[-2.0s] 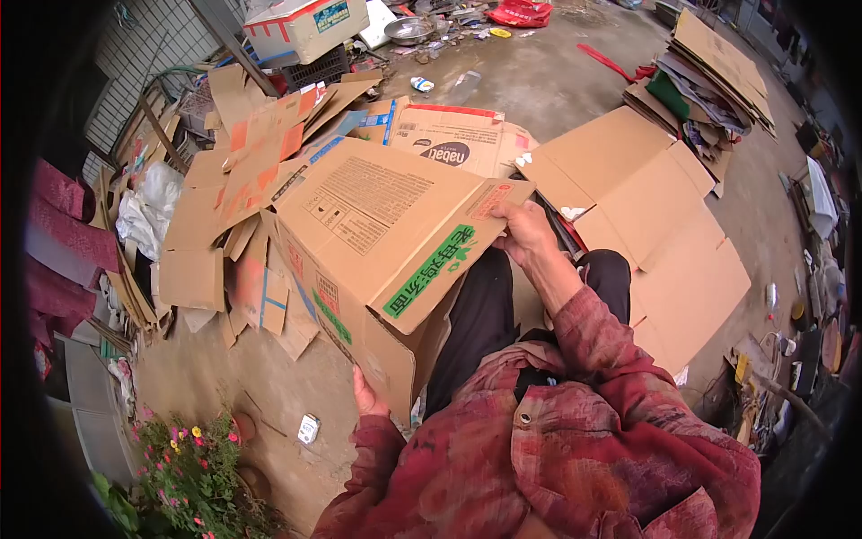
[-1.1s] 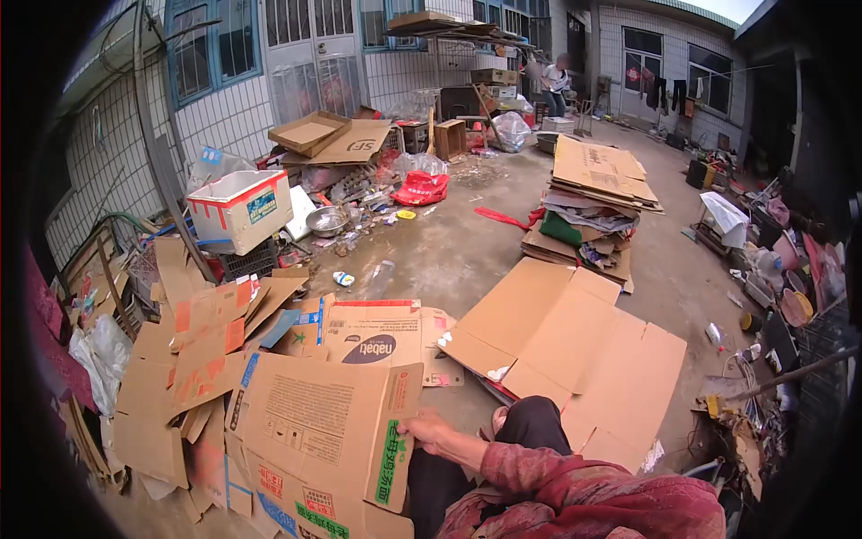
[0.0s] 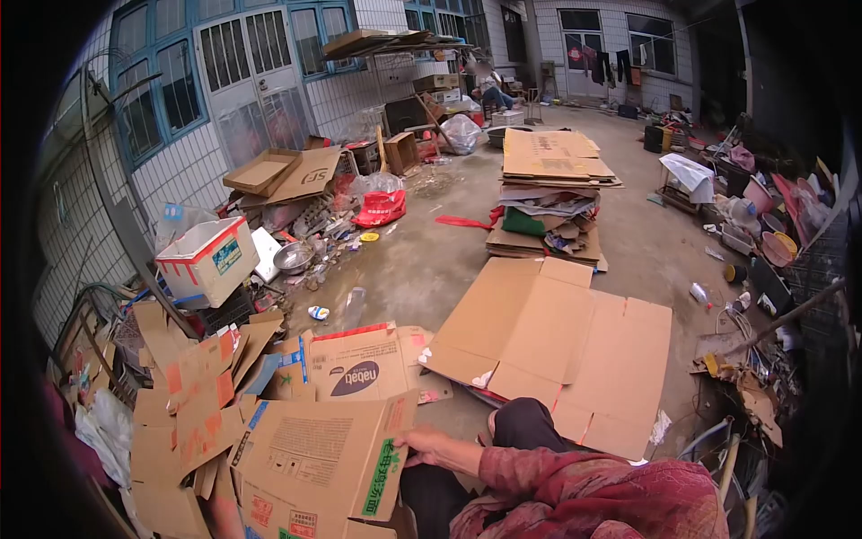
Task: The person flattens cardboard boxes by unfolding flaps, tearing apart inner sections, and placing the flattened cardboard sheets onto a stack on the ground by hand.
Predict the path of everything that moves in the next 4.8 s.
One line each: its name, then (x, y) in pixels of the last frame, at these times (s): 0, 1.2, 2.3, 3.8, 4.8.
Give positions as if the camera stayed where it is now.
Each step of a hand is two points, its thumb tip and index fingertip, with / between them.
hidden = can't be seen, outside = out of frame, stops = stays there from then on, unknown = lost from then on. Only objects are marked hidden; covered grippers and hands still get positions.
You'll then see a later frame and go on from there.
brown noodle carton with green labels: (312, 465) (327, 446) (321, 474) (352, 456) (606, 295)
left hand: (395, 482)/(399, 456) (475, 466)/(468, 438) (465, 526)/(447, 507) (430, 536)/(392, 502) (429, 517)/(384, 480)
right hand: (393, 444)/(387, 436) (439, 420)/(427, 409) (452, 436)/(439, 432) (463, 446)/(451, 431) (649, 343)/(648, 330)

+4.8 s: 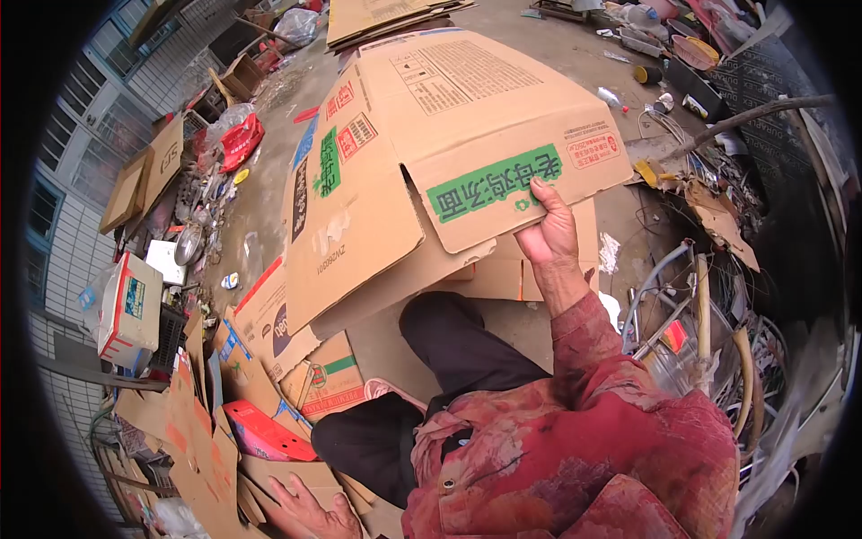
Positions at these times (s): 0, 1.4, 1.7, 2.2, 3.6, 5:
brown noodle carton with green labels: (424, 141) (502, 197) (499, 197) (491, 191) stops
left hand: (348, 497)/(290, 475) (372, 460)/(331, 437) (371, 466)/(330, 445) (366, 457)/(329, 433) (302, 468)/(237, 440) unknown
right hand: (535, 184)/(529, 165) (544, 280)/(535, 289) (524, 276)/(533, 271) (477, 239)/(493, 206) (349, 288)/(355, 263) (335, 320)/(346, 317)

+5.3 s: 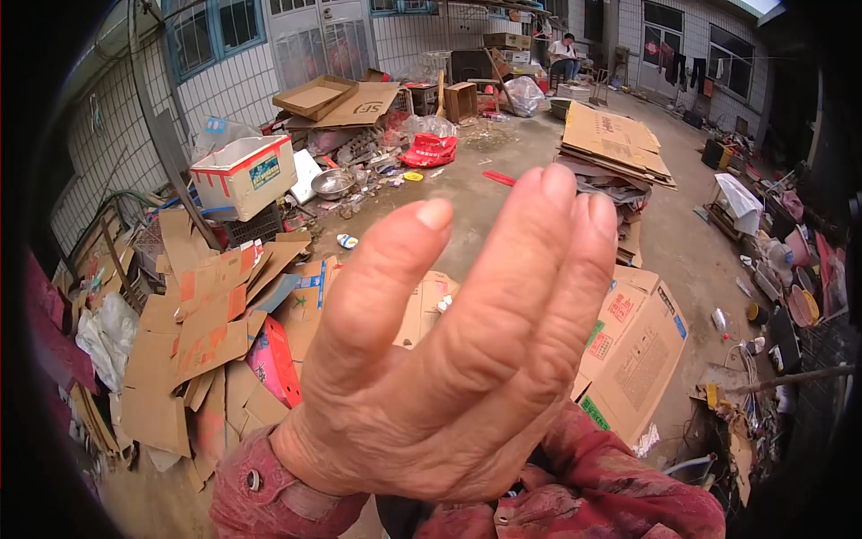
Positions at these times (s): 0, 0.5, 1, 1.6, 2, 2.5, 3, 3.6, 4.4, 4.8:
left hand: (569, 330)/(551, 260) (320, 477)/(305, 468) (338, 494)/(325, 486) (348, 470)/(335, 459) (344, 476)/(329, 461) (348, 477)/(335, 460) (350, 478)/(333, 459) (356, 473)/(338, 459) (360, 470)/(343, 456) (362, 466)/(344, 455)
right hand: (477, 347)/(475, 351) (472, 347)/(471, 350) (439, 348)/(444, 352) (432, 351)/(440, 349) (450, 350)/(455, 352) (469, 347)/(470, 353) (469, 344)/(470, 353) stops

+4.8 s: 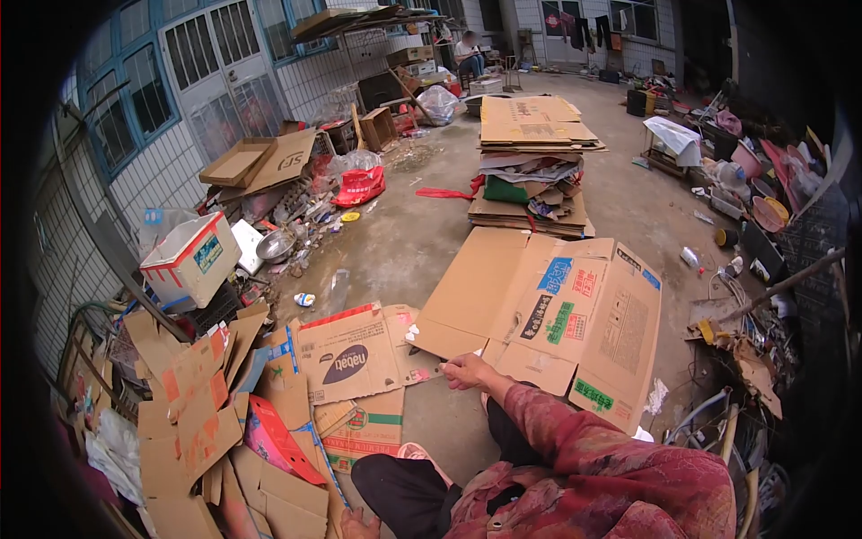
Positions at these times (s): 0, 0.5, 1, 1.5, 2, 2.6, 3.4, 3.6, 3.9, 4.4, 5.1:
flattened Nabati carton: (360, 354) (360, 354) (360, 354) (360, 354) (360, 354) (360, 354) (360, 354) (360, 354) (360, 354) (359, 358) (315, 322)
left hand: (379, 514)/(359, 508) (381, 517)/(364, 511) (376, 517)/(358, 507) (376, 516)/(353, 509) (375, 519)/(349, 504) (351, 517)/(326, 504) (303, 407)/(311, 403) (290, 409)/(303, 405) (304, 403)/(313, 398) (307, 409)/(313, 401) (290, 409)/(296, 405)
right hand: (440, 366)/(444, 372) (442, 365)/(445, 371) (443, 364)/(446, 371) (444, 364)/(448, 372) (445, 363)/(449, 373) (444, 365)/(447, 375) (408, 364)/(420, 371) (391, 368)/(398, 380) (370, 383)/(384, 394) (374, 377)/(376, 392) (295, 372)/(301, 379)

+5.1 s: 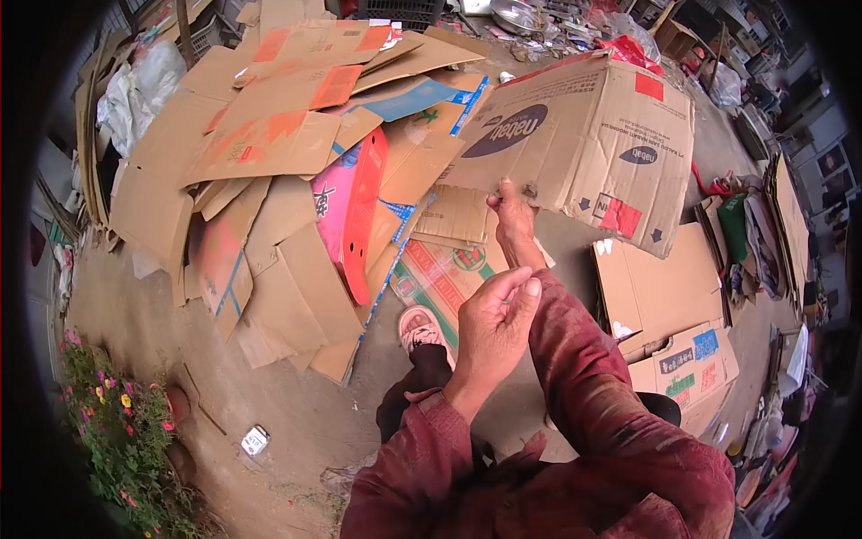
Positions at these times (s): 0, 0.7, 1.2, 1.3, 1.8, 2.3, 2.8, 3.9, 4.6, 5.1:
flattened Nabati carton: (566, 141) (549, 211) (517, 221) stops
pink and red gift box: (350, 209) (350, 209) (350, 209) (350, 209) (349, 208) (349, 209) (349, 212) (484, 243) (521, 238) (538, 225)
left hand: (533, 285)/(529, 270) (543, 268)/(529, 258) (545, 272)/(527, 255) (540, 272)/(522, 253) (532, 273)/(512, 245) (522, 273)/(504, 247) (515, 270)/(495, 244) (573, 344)/(550, 313) (544, 385)/(543, 346) (556, 353)/(570, 331)
right hand: (506, 176)/(495, 186) (516, 247)/(501, 240) (368, 297)/(376, 296) (346, 296)/(360, 291) (335, 274)/(351, 268) (336, 290)/(351, 288) (350, 293)/(363, 287) (642, 257)/(623, 261) (603, 335)/(592, 329) (600, 336)/(603, 332)

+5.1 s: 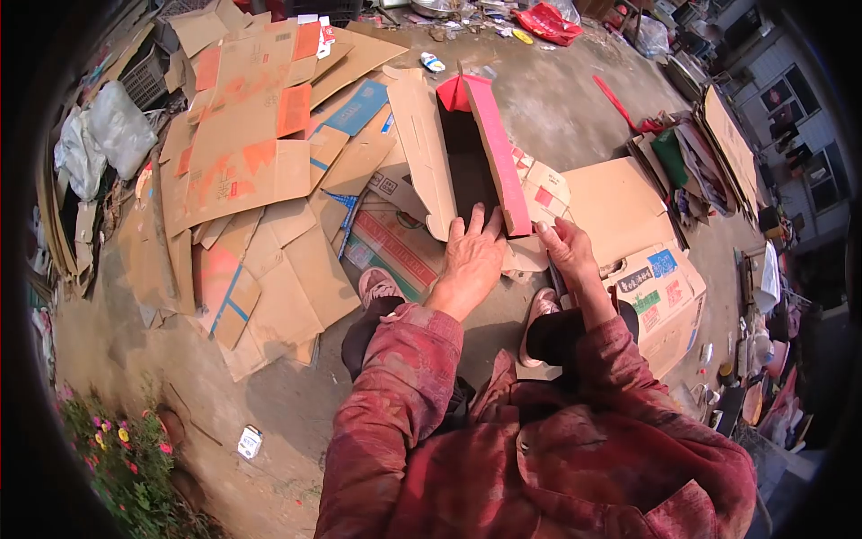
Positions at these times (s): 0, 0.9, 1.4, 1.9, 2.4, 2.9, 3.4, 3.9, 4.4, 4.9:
pink and red gift box: (461, 162) (490, 161) (518, 171) (526, 172) (545, 160) (526, 181) (521, 184) (521, 167) (523, 155) (533, 156)
left hand: (493, 252)/(502, 232) (478, 250)/(491, 241) (493, 179)/(488, 169) (477, 186)/(469, 178) (488, 165)/(484, 192) (558, 267)/(534, 226) (562, 281)/(542, 238) (537, 248)/(540, 225) (532, 240)/(528, 226) (545, 237)/(543, 222)
right hand: (532, 235)/(540, 241) (569, 207)/(564, 213) (608, 172)/(603, 177) (600, 175)/(596, 182) (593, 177)/(588, 179) (581, 186)/(574, 187) (585, 183)/(578, 184) (595, 185)/(579, 181) (596, 184)/(586, 187) (605, 190)/(597, 194)

